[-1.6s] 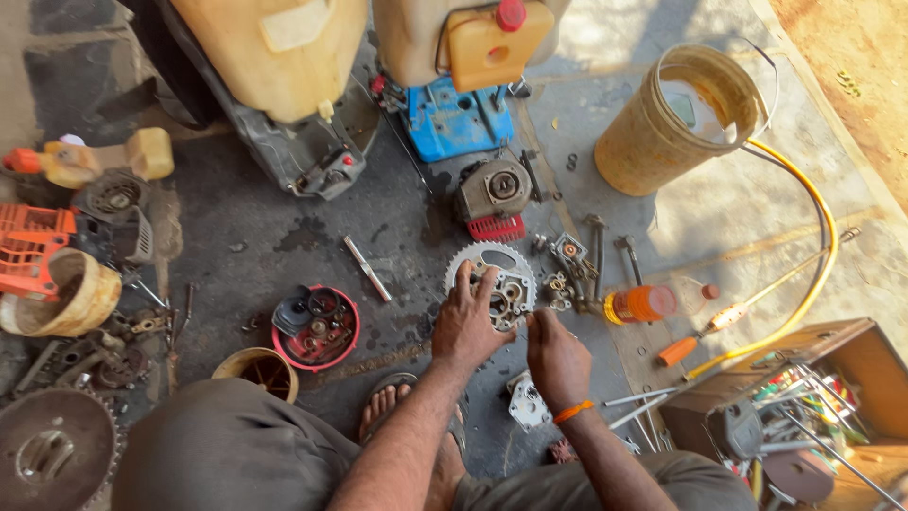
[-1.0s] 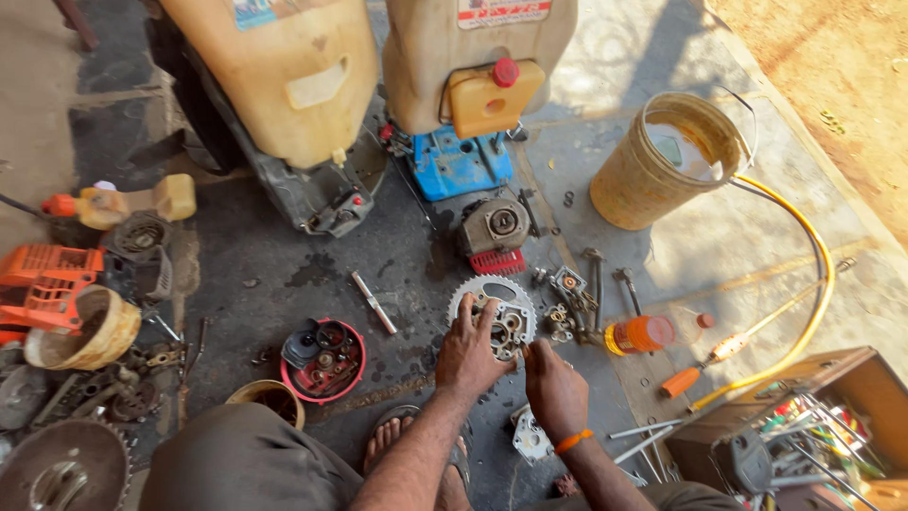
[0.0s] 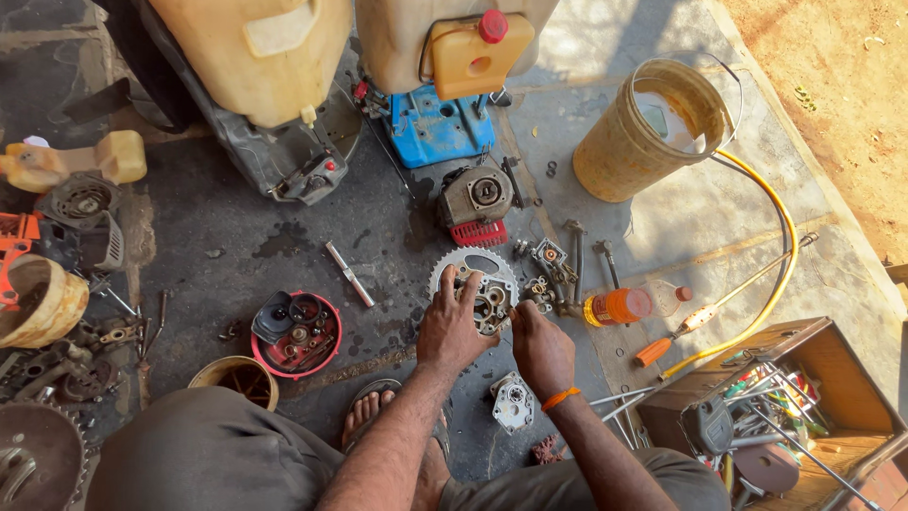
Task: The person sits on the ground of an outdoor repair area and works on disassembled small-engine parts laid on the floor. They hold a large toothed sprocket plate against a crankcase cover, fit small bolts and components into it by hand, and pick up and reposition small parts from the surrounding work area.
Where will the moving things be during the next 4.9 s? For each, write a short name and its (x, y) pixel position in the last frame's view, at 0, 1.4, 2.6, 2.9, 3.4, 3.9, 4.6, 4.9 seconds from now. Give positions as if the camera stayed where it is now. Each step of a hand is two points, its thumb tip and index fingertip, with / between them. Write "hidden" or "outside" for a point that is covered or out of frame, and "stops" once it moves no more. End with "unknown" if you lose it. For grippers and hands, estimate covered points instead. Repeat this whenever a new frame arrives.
small green-handled tool: (512, 314) (505, 327) (509, 319) (513, 319) (504, 329) (500, 330) (564, 385) (567, 398)
right hand: (512, 312)/(520, 315) (511, 327)/(518, 328) (511, 330)/(516, 326) (514, 326)/(518, 324) (512, 331)/(516, 325) (510, 327)/(517, 327) (552, 367)/(549, 377) (553, 374)/(553, 381)

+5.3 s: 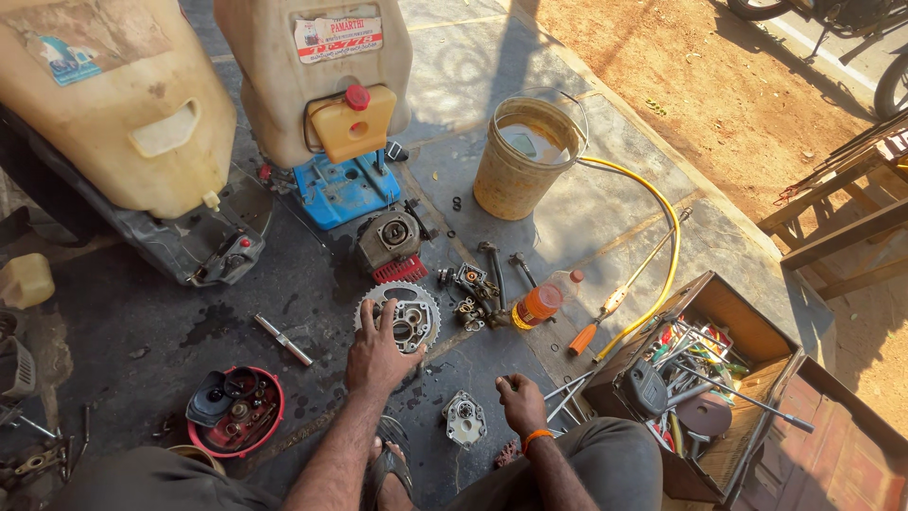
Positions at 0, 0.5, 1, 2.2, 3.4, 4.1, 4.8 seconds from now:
small green-handled tool: (508, 383) (498, 385) (507, 382) (471, 346) (443, 314) (439, 327) (440, 326)
right hand: (492, 367)/(494, 379) (481, 373)/(484, 371) (491, 372)/(493, 370) (464, 342)/(462, 340) (445, 323)/(444, 318) stops

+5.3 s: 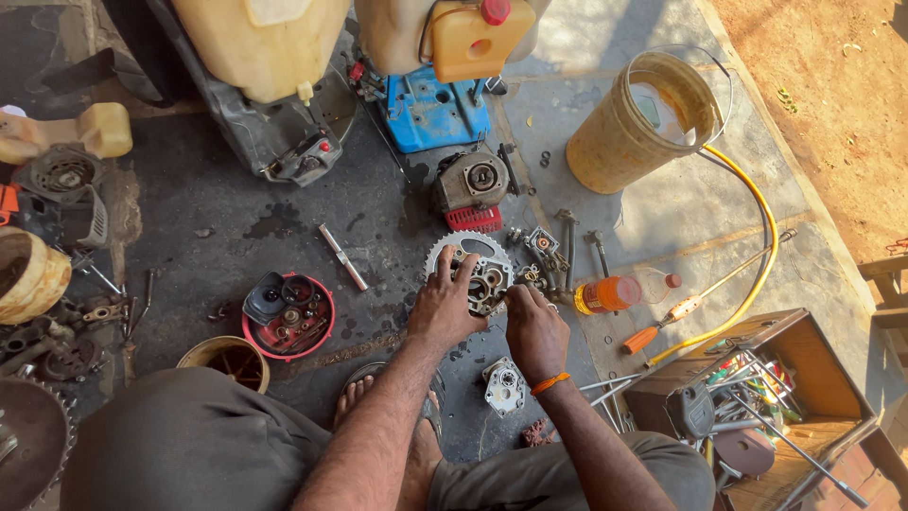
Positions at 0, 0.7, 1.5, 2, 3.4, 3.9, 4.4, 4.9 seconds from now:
left hand: (484, 328)/(471, 253) (484, 327)/(474, 250) (483, 330)/(476, 253) (482, 328)/(472, 252) (503, 328)/(450, 249) (504, 324)/(446, 253) stops

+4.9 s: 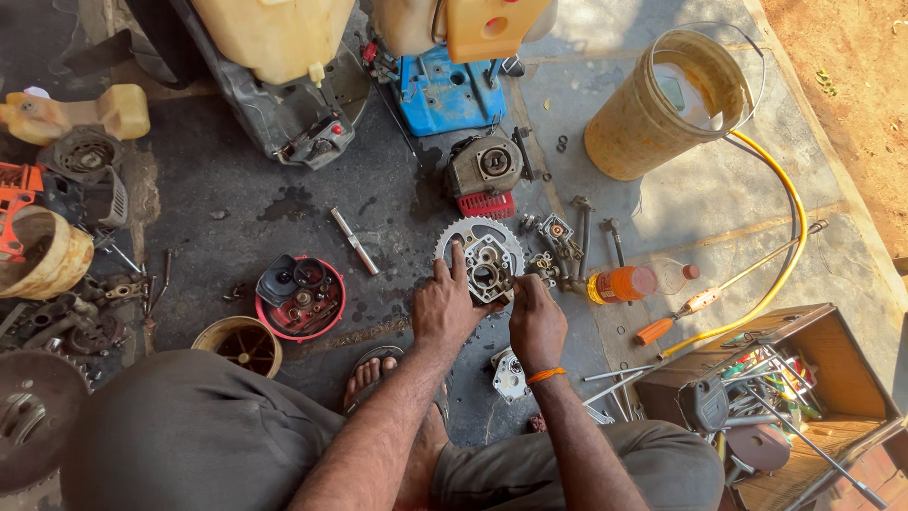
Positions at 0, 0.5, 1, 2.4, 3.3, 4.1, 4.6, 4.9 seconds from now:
small green-handled tool: (514, 285) (537, 318) (565, 337) (515, 285) (517, 277) (516, 286) stops
left hand: (506, 310)/(449, 239) (505, 307)/(445, 243) (498, 313)/(447, 236) (499, 304)/(470, 227) stops
right hand: (516, 285)/(519, 287) (531, 310)/(535, 311) (555, 318)/(557, 326) (515, 281)/(520, 284) (517, 279)/(524, 281) (516, 285)/(523, 287) (517, 280)/(523, 280) (515, 286)/(521, 288)

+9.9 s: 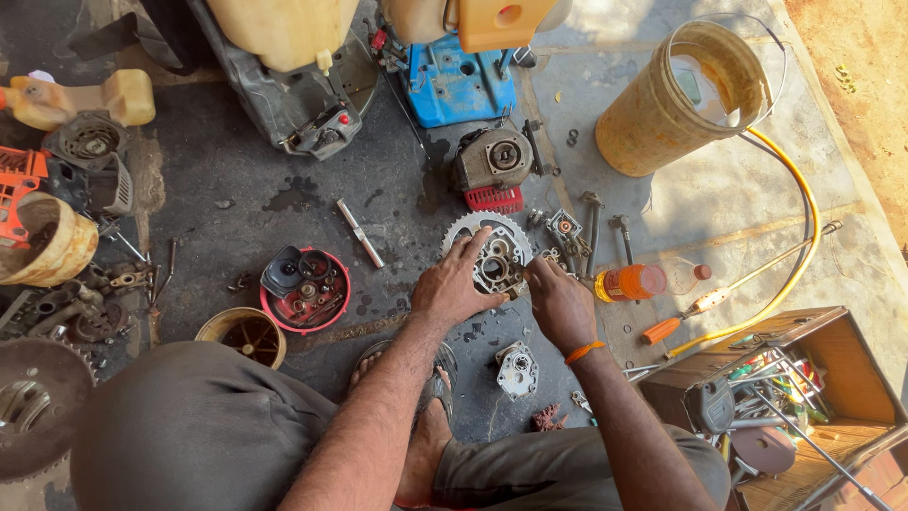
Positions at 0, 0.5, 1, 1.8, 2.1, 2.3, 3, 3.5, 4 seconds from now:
small green-handled tool: (525, 275) (525, 284) (515, 295) (758, 456) outside outside (695, 332) (675, 341) (650, 352)
left hand: (502, 304)/(483, 226) (501, 306)/(482, 224) (506, 305)/(482, 224) (514, 312)/(468, 231) (509, 305)/(459, 231) (508, 304)/(454, 232) (477, 189)/(447, 185) (471, 158)/(446, 159) (480, 214)/(450, 207)
right hand: (527, 275)/(533, 275) (529, 290)/(530, 287) (522, 291)/(527, 289) (781, 431)/(765, 427) outside outside (660, 338)/(666, 329) (606, 288)/(599, 268) (622, 360)/(601, 328)

